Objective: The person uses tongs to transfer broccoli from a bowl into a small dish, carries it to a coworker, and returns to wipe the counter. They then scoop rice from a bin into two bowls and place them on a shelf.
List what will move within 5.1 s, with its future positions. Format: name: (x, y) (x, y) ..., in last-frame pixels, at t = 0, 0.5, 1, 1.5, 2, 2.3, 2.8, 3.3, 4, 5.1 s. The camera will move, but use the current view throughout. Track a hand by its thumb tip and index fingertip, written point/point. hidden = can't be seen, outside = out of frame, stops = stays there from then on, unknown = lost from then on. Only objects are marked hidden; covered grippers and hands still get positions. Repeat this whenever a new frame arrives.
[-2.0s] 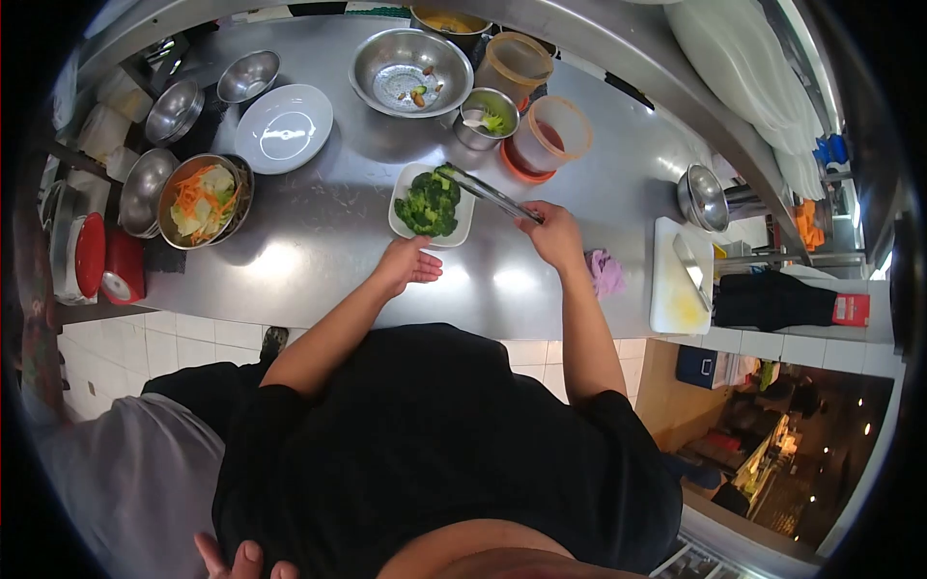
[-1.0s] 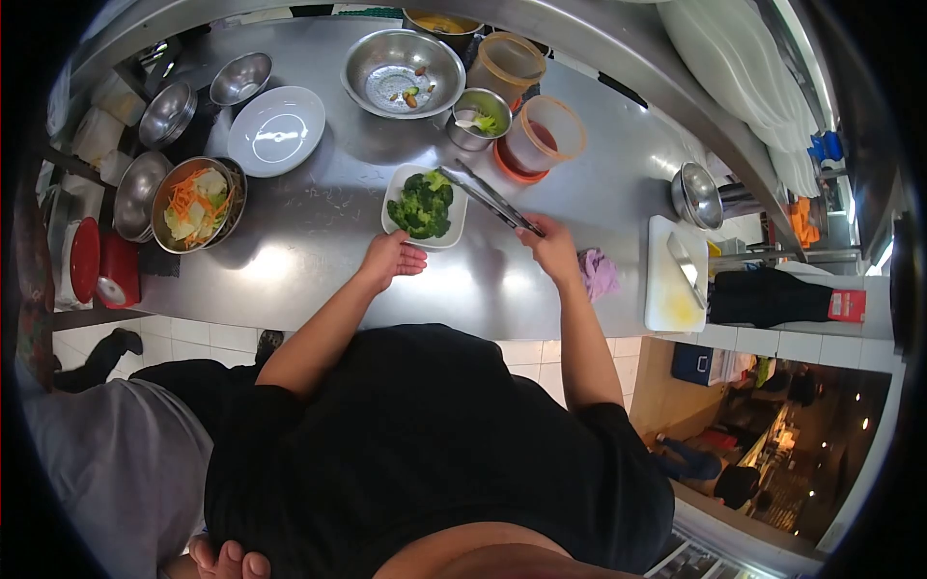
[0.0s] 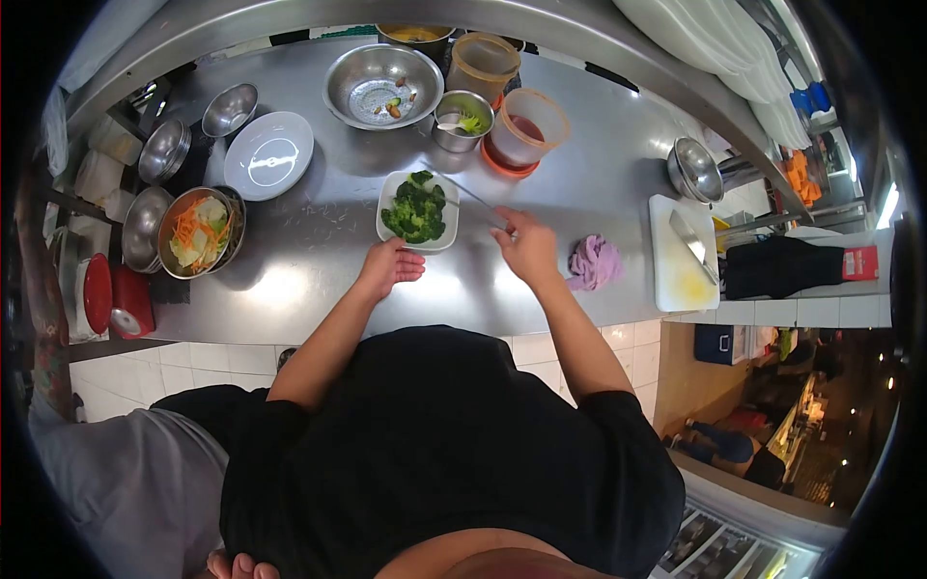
metal tongs: (472, 200) (466, 190) (464, 195) (489, 211) (463, 220) (460, 223) (465, 217) (467, 197) (484, 215) (481, 206)
left hand: (399, 239)/(413, 253) (399, 237)/(413, 251) (397, 238)/(401, 242) (397, 237)/(401, 242) (397, 237)/(400, 243) (396, 238)/(399, 241) (395, 238)/(400, 240) (389, 238)/(392, 243) (380, 237)/(381, 240) (379, 239)/(381, 242)
right hand: (496, 232)/(501, 210) (499, 212)/(502, 198) (501, 212)/(506, 200) (524, 232)/(525, 215) (494, 240)/(492, 223) (489, 242)/(487, 223) (494, 238)/(493, 220) (507, 225)/(505, 221) (513, 236)/(516, 216) (525, 229)/(515, 234)

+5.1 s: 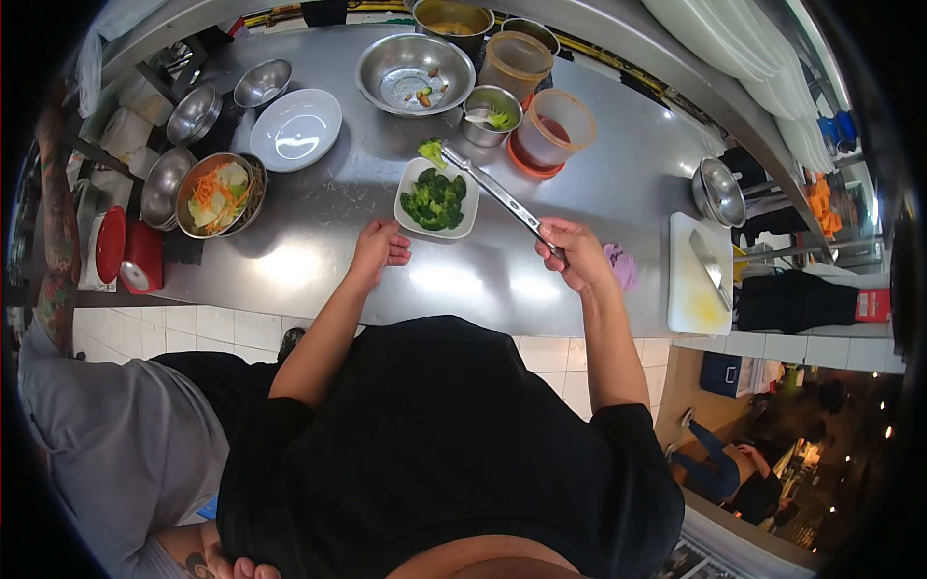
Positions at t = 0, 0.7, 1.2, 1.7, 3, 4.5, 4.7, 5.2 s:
metal tongs: (500, 197) (495, 210) (496, 201) (481, 196) (480, 181) (487, 201) (508, 201) (494, 210)
left hand: (395, 222)/(397, 226) (386, 219)/(388, 222) (383, 216)/(386, 219) (405, 216)/(406, 220) (412, 222)/(416, 225) stops
right hand: (541, 224)/(531, 229) (529, 238)/(519, 239) (527, 237)/(522, 233) (499, 232)/(506, 224) (504, 213)/(510, 203) (522, 223)/(525, 210) (547, 232)/(547, 229) (525, 234)/(528, 226)

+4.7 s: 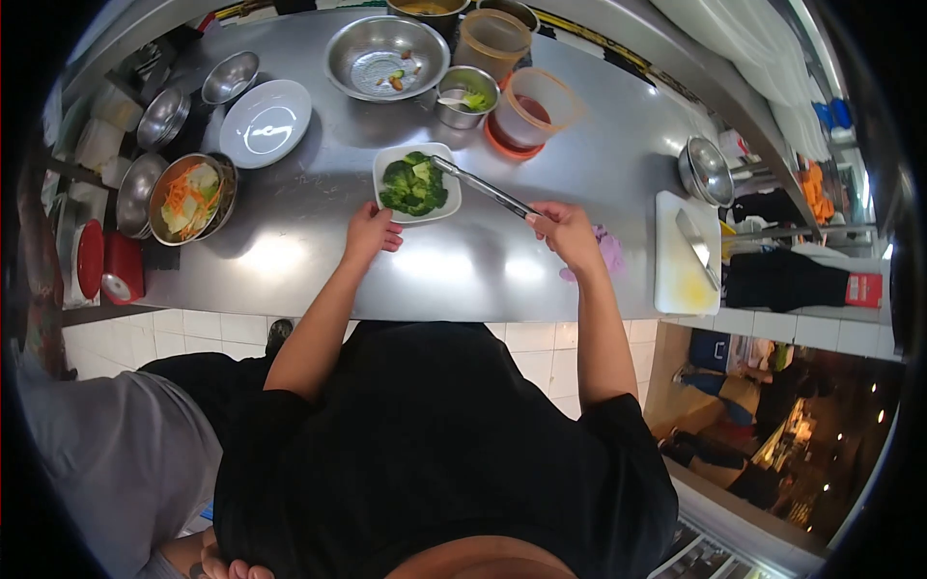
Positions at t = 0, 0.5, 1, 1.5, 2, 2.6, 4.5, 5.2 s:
metal tongs: (485, 187) (470, 196) (486, 199) (490, 201) (478, 190) (568, 192) (736, 276) (492, 193)
left hand: (388, 210)/(390, 213) (386, 209)/(388, 215) (386, 209)/(387, 216) (388, 210)/(387, 217) (389, 210)/(388, 217) (387, 211)/(385, 214) (352, 229)/(354, 229) (356, 230)/(366, 233)
right hand: (527, 218)/(527, 215) (504, 220)/(507, 211) (517, 229)/(518, 221) (525, 228)/(530, 217) (524, 210)/(520, 202) (603, 228)/(599, 223) (730, 282)/(725, 281) (527, 228)/(526, 210)

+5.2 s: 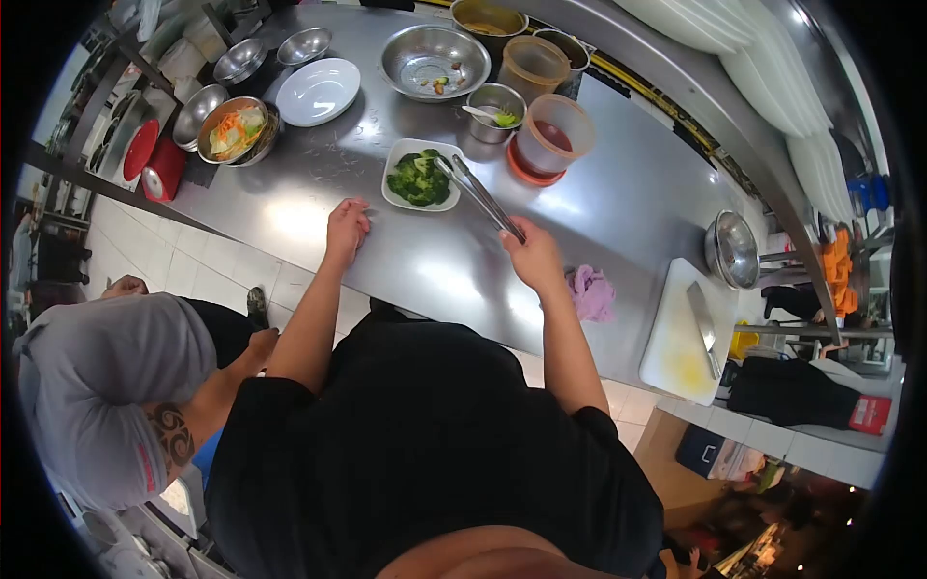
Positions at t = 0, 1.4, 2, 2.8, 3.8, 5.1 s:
white square dish of broccoli: (423, 175) (423, 175) (423, 175) (423, 175) (424, 176) (405, 136)
metal tongs: (481, 195) (449, 95) (461, 78) (390, 159) (448, 179) (443, 83)
left hand: (356, 200)/(365, 206) (369, 209)/(375, 214) (390, 193)/(391, 196) (384, 198)/(383, 186) (384, 200)/(385, 187) (381, 158)/(377, 151)
right hand: (505, 237)/(512, 223) (474, 115)/(484, 106) (486, 92)/(492, 88) (441, 173)/(427, 157) (462, 203)/(469, 186) (472, 94)/(481, 97)

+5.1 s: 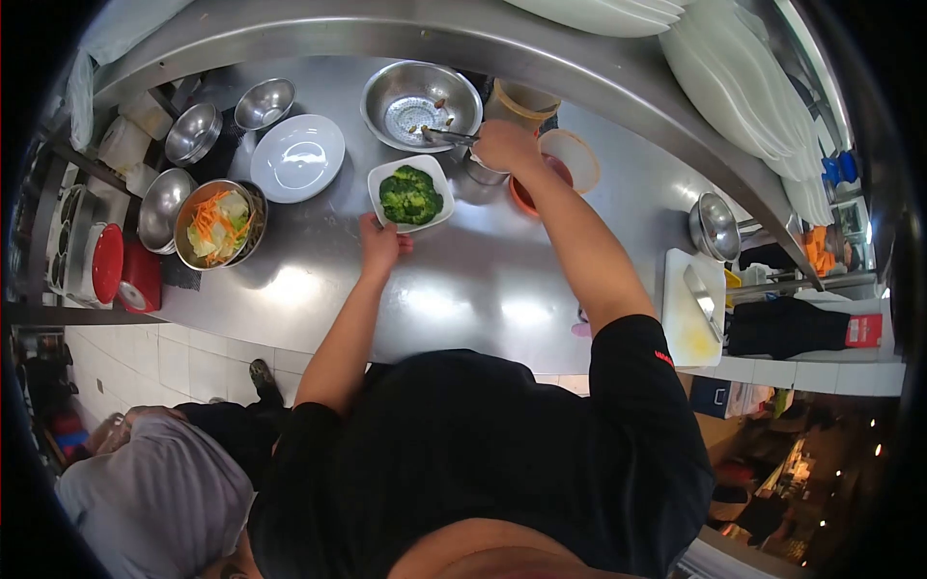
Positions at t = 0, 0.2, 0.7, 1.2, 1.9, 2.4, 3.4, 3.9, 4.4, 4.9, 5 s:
metal tongs: (449, 136) (461, 142) (471, 133) (444, 127) (449, 146) (452, 200) (456, 157) (476, 136) (462, 123) (465, 194) (463, 163)
right hand: (484, 146)/(490, 146) (496, 163)/(498, 158) (504, 159)/(506, 147) (472, 139)/(477, 137) (481, 162)/(484, 157) (488, 228)/(492, 210) (489, 183)/(491, 177) (502, 164)/(512, 154) (487, 141)/(493, 138) (493, 228)/(500, 218) (484, 208)/(487, 203)

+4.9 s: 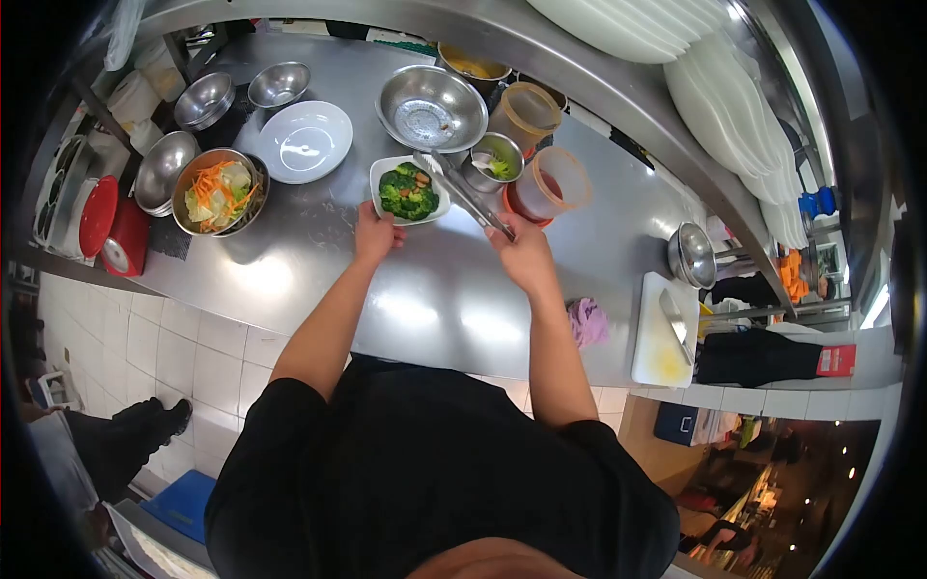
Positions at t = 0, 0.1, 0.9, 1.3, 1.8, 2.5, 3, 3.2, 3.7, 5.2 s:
white square dish of broccoli: (410, 190) (411, 199) (418, 319) (344, 361) (253, 405) (278, 454) (275, 459) (276, 460) (275, 460) (63, 196)
metal tongs: (466, 194) (466, 166) (442, 128) (442, 128) (442, 128) (442, 128) (442, 128) (442, 128) hidden hidden
purple cloth: (587, 321) (587, 321) (584, 332) (464, 250) (298, 315) (281, 235) (337, 261) (406, 209) (406, 209) hidden
left hand: (388, 213)/(379, 205) (387, 220)/(378, 210) (406, 357)/(393, 339) (338, 405)/(324, 387) (267, 450)/(245, 427) (304, 496)/(278, 479) (305, 496)/(280, 487) (307, 491)/(285, 486) (307, 487)/(287, 485) (60, 217)/(59, 222)
right hand: (491, 227)/(497, 220) (483, 209)/(485, 206) (559, 331)/(575, 307) (459, 227)/(464, 205) (294, 312)/(288, 309) (279, 246)/(277, 230) (341, 239)/(326, 235) (336, 265)/(311, 246) (375, 376)/(348, 368) (187, 177)/(190, 180)

